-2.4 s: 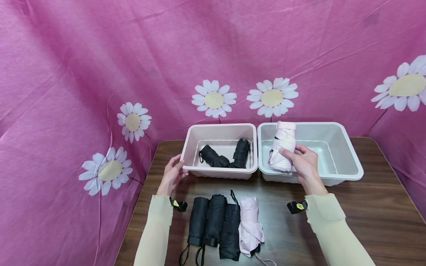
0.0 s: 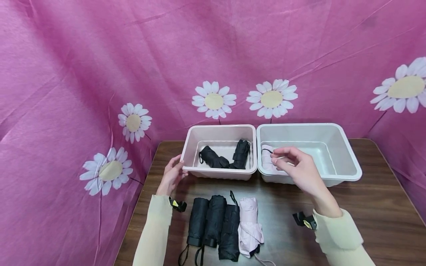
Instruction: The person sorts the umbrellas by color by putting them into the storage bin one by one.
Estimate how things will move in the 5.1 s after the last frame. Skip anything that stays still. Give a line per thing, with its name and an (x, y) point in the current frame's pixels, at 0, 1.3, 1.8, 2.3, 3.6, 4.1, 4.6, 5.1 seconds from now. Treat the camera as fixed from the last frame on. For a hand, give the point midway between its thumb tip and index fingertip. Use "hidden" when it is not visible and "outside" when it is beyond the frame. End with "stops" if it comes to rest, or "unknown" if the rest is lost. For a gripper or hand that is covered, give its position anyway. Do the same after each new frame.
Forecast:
pale pink folded umbrella: (250, 226) (250, 226) (248, 226) (248, 226) (249, 227) (249, 227) (250, 223) (252, 215)
right hand: (279, 157) (256, 212) (254, 216) (253, 222) (255, 225) (255, 224) (256, 220) (257, 210)

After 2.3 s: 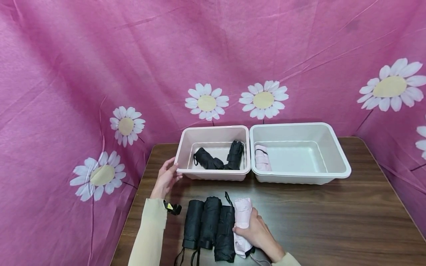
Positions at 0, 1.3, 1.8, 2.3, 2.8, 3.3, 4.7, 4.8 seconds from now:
pale pink folded umbrella: (243, 226) (244, 227) (244, 226) (245, 223) (247, 215) (257, 200) (296, 160) (299, 158)
right hand: (248, 222) (250, 225) (250, 224) (251, 219) (251, 209) (262, 196) (300, 158) (302, 156)

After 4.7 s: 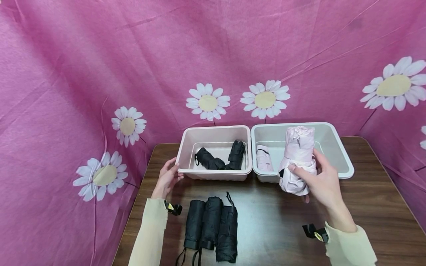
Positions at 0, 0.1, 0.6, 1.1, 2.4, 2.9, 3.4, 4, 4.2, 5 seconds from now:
pale pink folded umbrella: (298, 161) (300, 159) (302, 152) (303, 147) (298, 147) (297, 149) (286, 158) stops
right hand: (302, 159) (304, 157) (310, 148) (310, 144) (307, 145) (307, 147) (304, 149) (302, 145) (301, 144) (254, 191)

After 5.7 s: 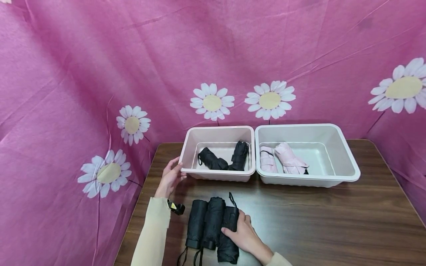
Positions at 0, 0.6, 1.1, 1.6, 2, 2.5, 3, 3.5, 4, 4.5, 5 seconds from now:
black folded umbrella: (229, 234) (230, 235) (239, 235) (250, 235) (255, 234) (254, 235) (255, 234) (251, 232) (251, 226) (251, 218) (253, 208)
right hand: (236, 221) (236, 226) (245, 232) (256, 236) (261, 238) (260, 239) (260, 237) (256, 234) (256, 228) (255, 219) (258, 210)

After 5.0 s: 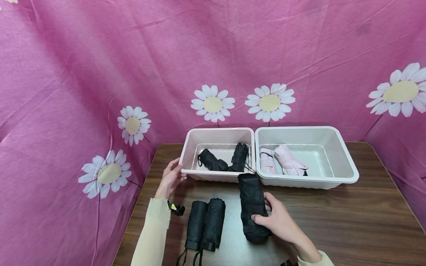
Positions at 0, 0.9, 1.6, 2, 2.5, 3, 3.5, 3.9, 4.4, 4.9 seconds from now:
black folded umbrella: (254, 208) (261, 186) (264, 164) (264, 157) (260, 147) (247, 145) (242, 144) (238, 147) (236, 148) (235, 148)
right hand: (258, 210) (266, 188) (268, 167) (270, 158) (266, 150) (255, 146) (249, 145) (246, 145) stops

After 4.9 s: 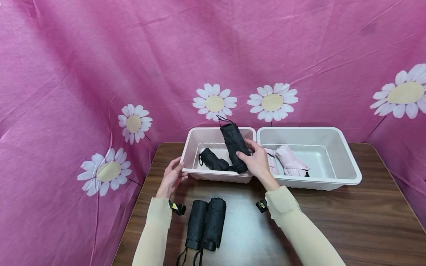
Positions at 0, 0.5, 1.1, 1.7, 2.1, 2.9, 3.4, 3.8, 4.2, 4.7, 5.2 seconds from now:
black folded umbrella: (236, 148) (228, 156) stops
black folded umbrella: (214, 224) (214, 224) (214, 224) (214, 224) (214, 224) (214, 224) (221, 224) (229, 224) (235, 226) (242, 230) (240, 233)
right hand: (246, 146) (245, 149) (237, 161) (227, 201) (225, 211) (221, 212) (226, 215) (234, 218) (239, 222) (242, 224) (239, 226)

